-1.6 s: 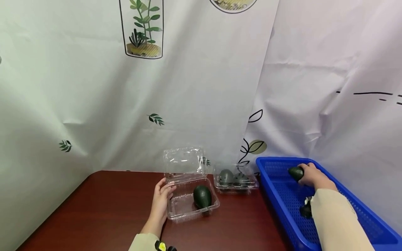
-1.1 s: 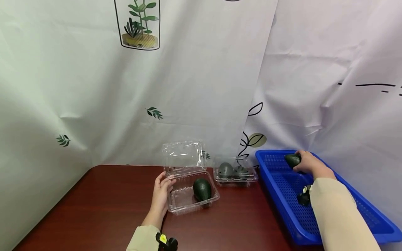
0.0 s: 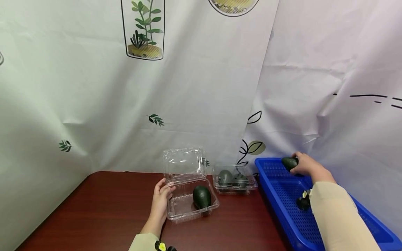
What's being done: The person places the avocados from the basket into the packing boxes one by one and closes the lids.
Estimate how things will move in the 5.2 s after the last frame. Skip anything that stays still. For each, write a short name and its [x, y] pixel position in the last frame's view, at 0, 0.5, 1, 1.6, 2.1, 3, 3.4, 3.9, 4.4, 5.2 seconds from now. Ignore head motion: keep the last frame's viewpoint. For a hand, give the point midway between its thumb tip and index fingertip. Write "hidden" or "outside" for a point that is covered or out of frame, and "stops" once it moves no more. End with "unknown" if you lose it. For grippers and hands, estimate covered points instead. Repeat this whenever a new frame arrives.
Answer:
dark green avocado: [290, 164] [284, 159] [278, 156] [272, 155] [267, 155] [264, 154] [262, 154] [259, 152] [258, 153] [255, 152]
right hand: [292, 166] [284, 161] [278, 157] [272, 157] [267, 156] [264, 155] [262, 155] [258, 153] [257, 154] [253, 152]

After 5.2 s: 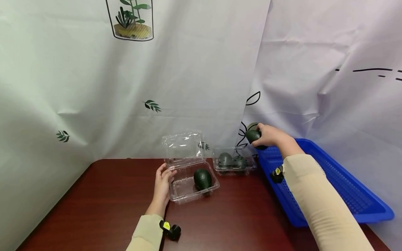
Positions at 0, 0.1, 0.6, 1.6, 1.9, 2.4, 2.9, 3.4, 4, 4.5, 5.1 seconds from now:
dark green avocado: [254, 137] [253, 137] [248, 136] [244, 137] [241, 137] [239, 136] [237, 137] [233, 137] [224, 139] [221, 139] [216, 141]
right hand: [253, 137] [252, 137] [247, 137] [242, 137] [240, 137] [236, 137] [234, 137] [230, 137] [223, 139] [219, 140] [213, 141]

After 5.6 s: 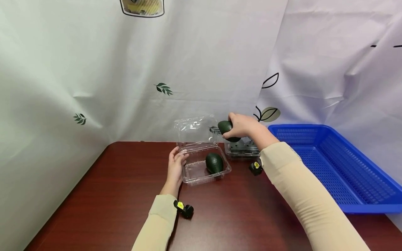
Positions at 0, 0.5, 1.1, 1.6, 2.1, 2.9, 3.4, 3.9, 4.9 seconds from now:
dark green avocado: [227, 129] [221, 131] [215, 134] [213, 135] [212, 136] [207, 140] [204, 143] [200, 146] [194, 158]
right hand: [223, 129] [219, 131] [212, 134] [210, 136] [208, 136] [203, 140] [200, 144] [196, 148] [190, 157]

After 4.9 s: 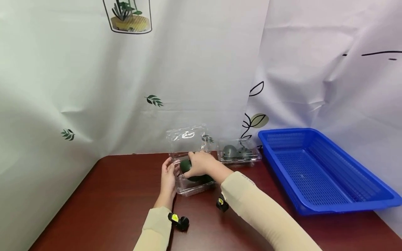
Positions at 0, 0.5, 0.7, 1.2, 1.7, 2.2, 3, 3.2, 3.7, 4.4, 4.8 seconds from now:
dark green avocado: [187, 168] [187, 172] [183, 175] [182, 181] [180, 184] stops
right hand: [183, 167] [182, 173] [183, 174] [182, 178] [180, 180] [180, 180] [207, 158] [211, 161] [211, 162] [219, 162] [219, 172]

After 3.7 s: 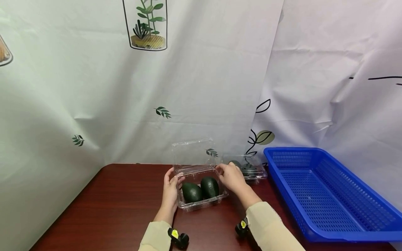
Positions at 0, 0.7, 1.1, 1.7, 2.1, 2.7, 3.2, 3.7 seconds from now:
left hand: [171, 174] [172, 175] [171, 176] [170, 176] [173, 177] [172, 181] [172, 195] [172, 196]
right hand: [216, 175] [223, 175] [223, 185] [220, 188] [220, 184] [220, 183] [218, 188] [218, 188]

